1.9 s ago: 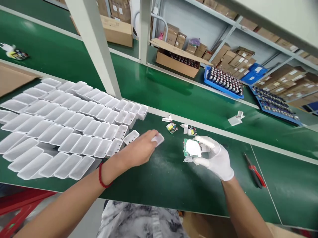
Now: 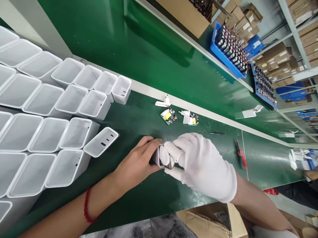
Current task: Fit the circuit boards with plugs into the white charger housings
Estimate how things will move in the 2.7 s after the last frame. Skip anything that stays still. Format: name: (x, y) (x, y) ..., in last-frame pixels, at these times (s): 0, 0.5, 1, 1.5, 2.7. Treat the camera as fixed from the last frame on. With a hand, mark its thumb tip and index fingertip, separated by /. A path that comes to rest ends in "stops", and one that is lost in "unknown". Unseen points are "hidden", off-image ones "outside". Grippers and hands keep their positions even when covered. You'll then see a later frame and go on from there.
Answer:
circuit board with white plug: (165, 156) (164, 156) (170, 153) (171, 146) (166, 155)
white charger housing: (160, 157) (159, 157) (163, 155) (161, 156) (163, 162)
left hand: (157, 160)/(164, 144) (155, 159)/(164, 144) (162, 162)/(162, 144) (149, 159)/(155, 142) (148, 147)/(152, 151)
right hand: (168, 162)/(171, 152) (172, 160)/(170, 155) (175, 176)/(170, 162) (169, 163)/(168, 152) (171, 171)/(184, 153)

